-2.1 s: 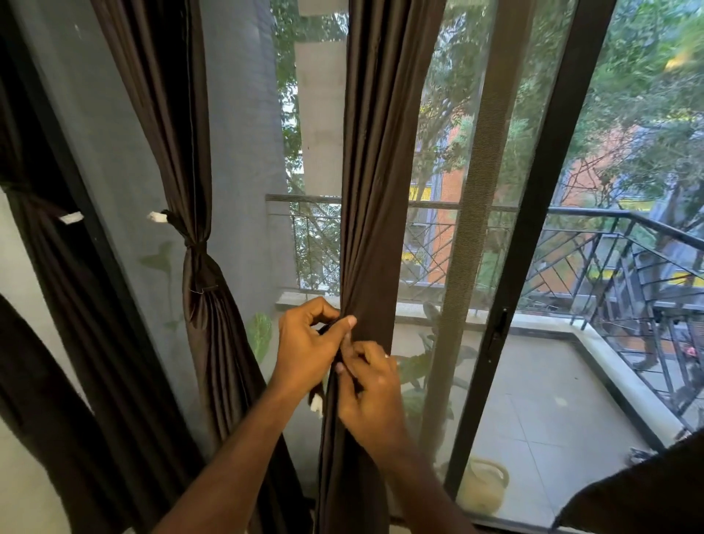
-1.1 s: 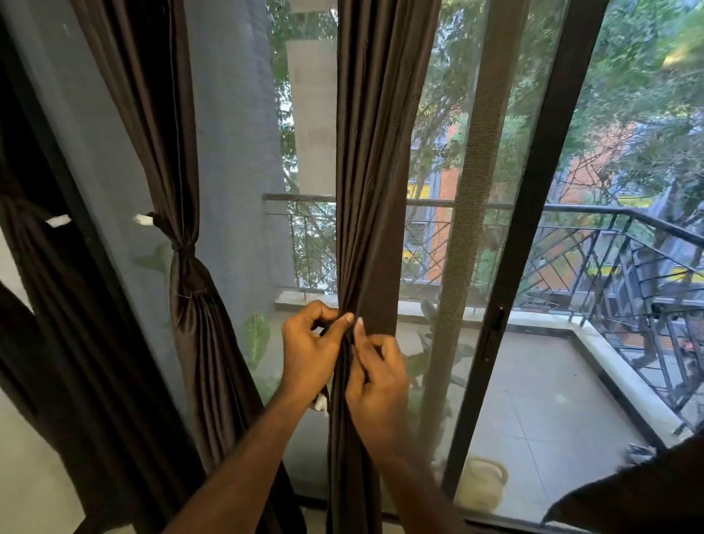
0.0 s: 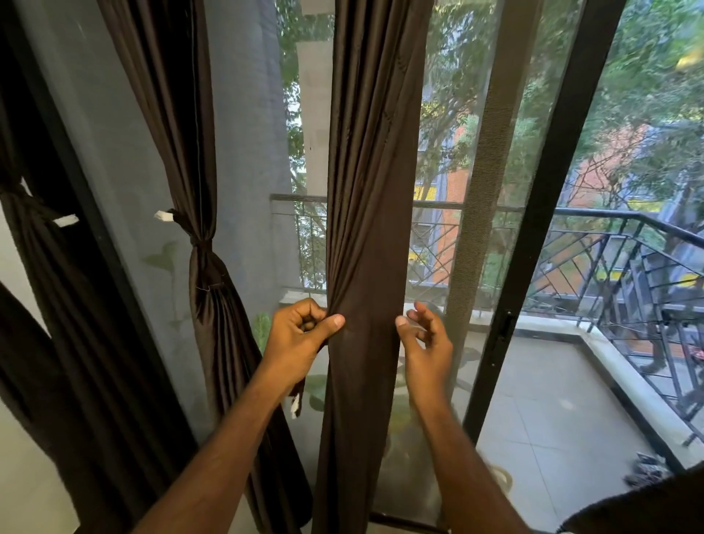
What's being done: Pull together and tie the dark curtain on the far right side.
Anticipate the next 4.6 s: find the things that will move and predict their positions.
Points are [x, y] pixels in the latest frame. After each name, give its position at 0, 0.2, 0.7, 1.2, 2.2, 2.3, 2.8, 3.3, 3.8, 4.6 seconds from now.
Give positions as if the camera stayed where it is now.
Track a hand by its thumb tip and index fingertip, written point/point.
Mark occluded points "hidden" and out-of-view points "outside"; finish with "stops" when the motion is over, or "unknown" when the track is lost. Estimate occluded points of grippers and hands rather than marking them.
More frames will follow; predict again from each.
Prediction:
dark brown curtain: [367, 262] [368, 260] [369, 260] [367, 261] [365, 263] [363, 264] [362, 263] [345, 262] stops
left hand: [341, 317]/[323, 332] [339, 317]/[327, 331] [337, 310]/[323, 325] [344, 313]/[336, 329] [343, 320]/[345, 322] [341, 321]/[343, 325] [331, 319]/[334, 314] [322, 313]/[317, 307] [325, 321]/[331, 316] [341, 330]/[335, 323]
right hand: [400, 319]/[414, 304] [401, 321]/[404, 310] [397, 329]/[401, 321] [358, 342]/[350, 328] [381, 335]/[387, 316] [381, 328]/[397, 305] [392, 326]/[394, 323] [342, 347]/[336, 350] [337, 339]/[329, 332] [341, 341]/[334, 335]

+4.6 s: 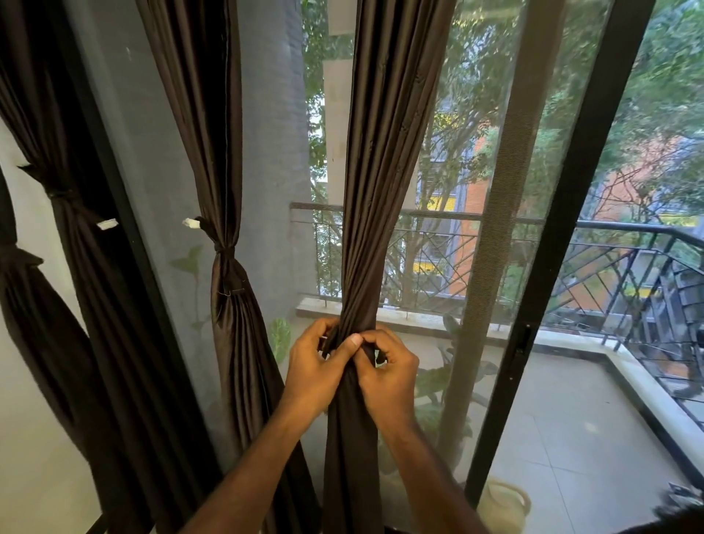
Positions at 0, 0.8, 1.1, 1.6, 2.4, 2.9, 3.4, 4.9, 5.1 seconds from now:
dark brown curtain: [365, 270] [355, 267] [354, 266] [362, 265] [367, 263] [351, 268] [365, 271] [376, 259] [375, 260]
left hand: [360, 335]/[354, 327] [343, 326]/[355, 319] [342, 314]/[337, 334] [354, 323]/[351, 330] [357, 325]/[343, 338] [349, 337]/[347, 345] [356, 342]/[361, 348] [374, 319]/[364, 310] [366, 313]/[364, 313]
right hand: [359, 345]/[353, 339] [372, 327]/[363, 330] [369, 330]/[367, 358] [341, 342]/[330, 361] [346, 349]/[333, 364] [340, 358]/[333, 372] [361, 382]/[367, 376] [373, 320]/[372, 322] [371, 319]/[366, 311]

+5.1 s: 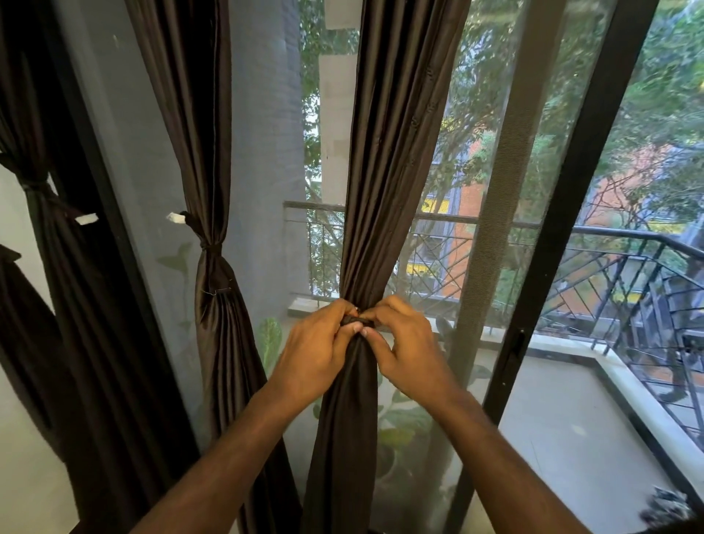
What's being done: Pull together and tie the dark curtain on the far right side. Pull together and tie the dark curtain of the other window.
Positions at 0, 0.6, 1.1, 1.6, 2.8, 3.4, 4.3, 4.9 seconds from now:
dark brown curtain: [368, 264] [372, 272] [373, 274] [373, 274] [393, 260] hidden hidden hidden
left hand: [358, 319]/[356, 319] [365, 322]/[359, 342] [377, 334]/[371, 336] [363, 324]/[371, 325] [383, 277]/[380, 282] [529, 242]/[490, 259] outside unknown
right hand: [363, 325]/[358, 317] [353, 352]/[362, 356] [370, 345]/[370, 355] [370, 327]/[370, 348] [406, 306]/[406, 302] [569, 288]/[569, 282] unknown

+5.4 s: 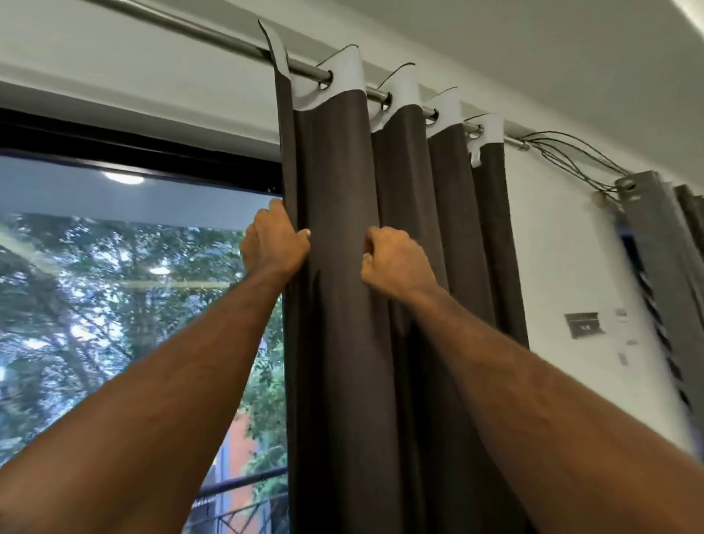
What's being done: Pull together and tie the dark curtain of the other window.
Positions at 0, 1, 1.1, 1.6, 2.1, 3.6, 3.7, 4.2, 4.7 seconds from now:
dark brown curtain: [380, 352] [327, 290] [320, 293] [342, 272] [354, 277] [298, 285] [300, 286] [296, 290] [245, 294]
left hand: [309, 229]/[281, 215] [197, 186]/[189, 201] [205, 178]/[196, 194] [186, 176]/[183, 188] [233, 155]/[217, 187] [245, 180]/[238, 177] [246, 179]/[237, 174] [238, 184]/[223, 179] [223, 172]/[222, 185]
right hand: [365, 256]/[370, 253] [304, 192]/[331, 186] [308, 202]/[328, 196] [217, 192]/[217, 202] [227, 203]/[215, 208] [271, 215]/[261, 203] [319, 193]/[324, 190] [340, 202]/[335, 201] [235, 190]/[220, 192]

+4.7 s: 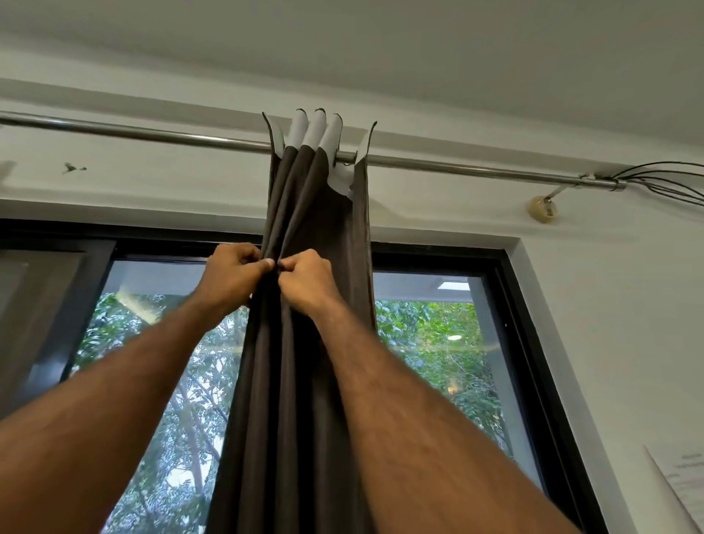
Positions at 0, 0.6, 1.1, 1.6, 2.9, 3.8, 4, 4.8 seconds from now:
dark brown curtain: [299, 374] [337, 378] [302, 381] [290, 455] outside outside outside outside
left hand: [271, 261]/[269, 273] [306, 274]/[295, 271] [293, 282]/[290, 279] [285, 324]/[279, 314] outside outside outside outside
right hand: [281, 276]/[268, 279] [373, 279]/[398, 250] [321, 294]/[315, 296] [302, 344]/[304, 331] outside outside outside outside

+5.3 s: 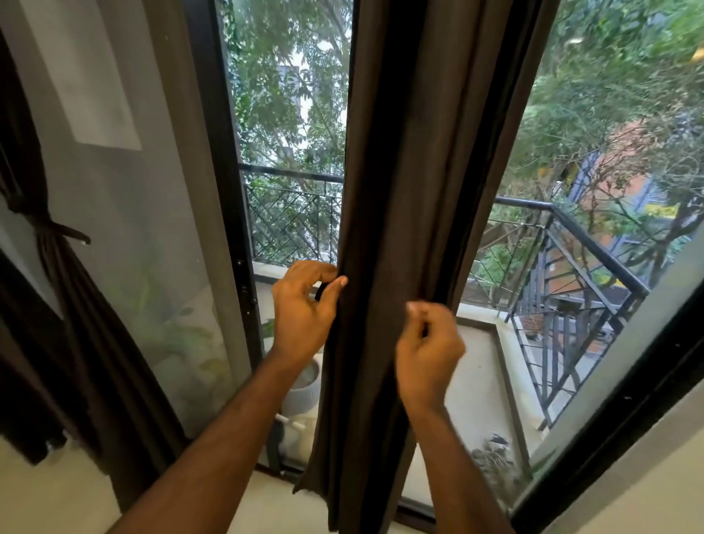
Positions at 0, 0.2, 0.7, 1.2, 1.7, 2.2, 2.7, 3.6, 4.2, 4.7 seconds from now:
dark brown curtain: [405, 237] [413, 242] [403, 252] [405, 258] [393, 247] [413, 246] [415, 249] [406, 249] [384, 238] [369, 239]
left hand: [340, 277]/[334, 280] [338, 278]/[334, 287] [325, 290]/[317, 300] [332, 297]/[316, 311] [319, 284]/[303, 301] [328, 285]/[317, 296] [336, 301]/[328, 314] [326, 290]/[320, 302] [328, 282]/[321, 294] [321, 285]/[318, 295]
right hand: [418, 306]/[412, 310] [370, 322]/[366, 326] [337, 316]/[331, 328] [324, 327]/[324, 330] [406, 327]/[450, 314] [379, 344]/[376, 342] [332, 342]/[330, 341] [429, 313]/[472, 298] [408, 328]/[408, 318] [336, 328]/[332, 319]

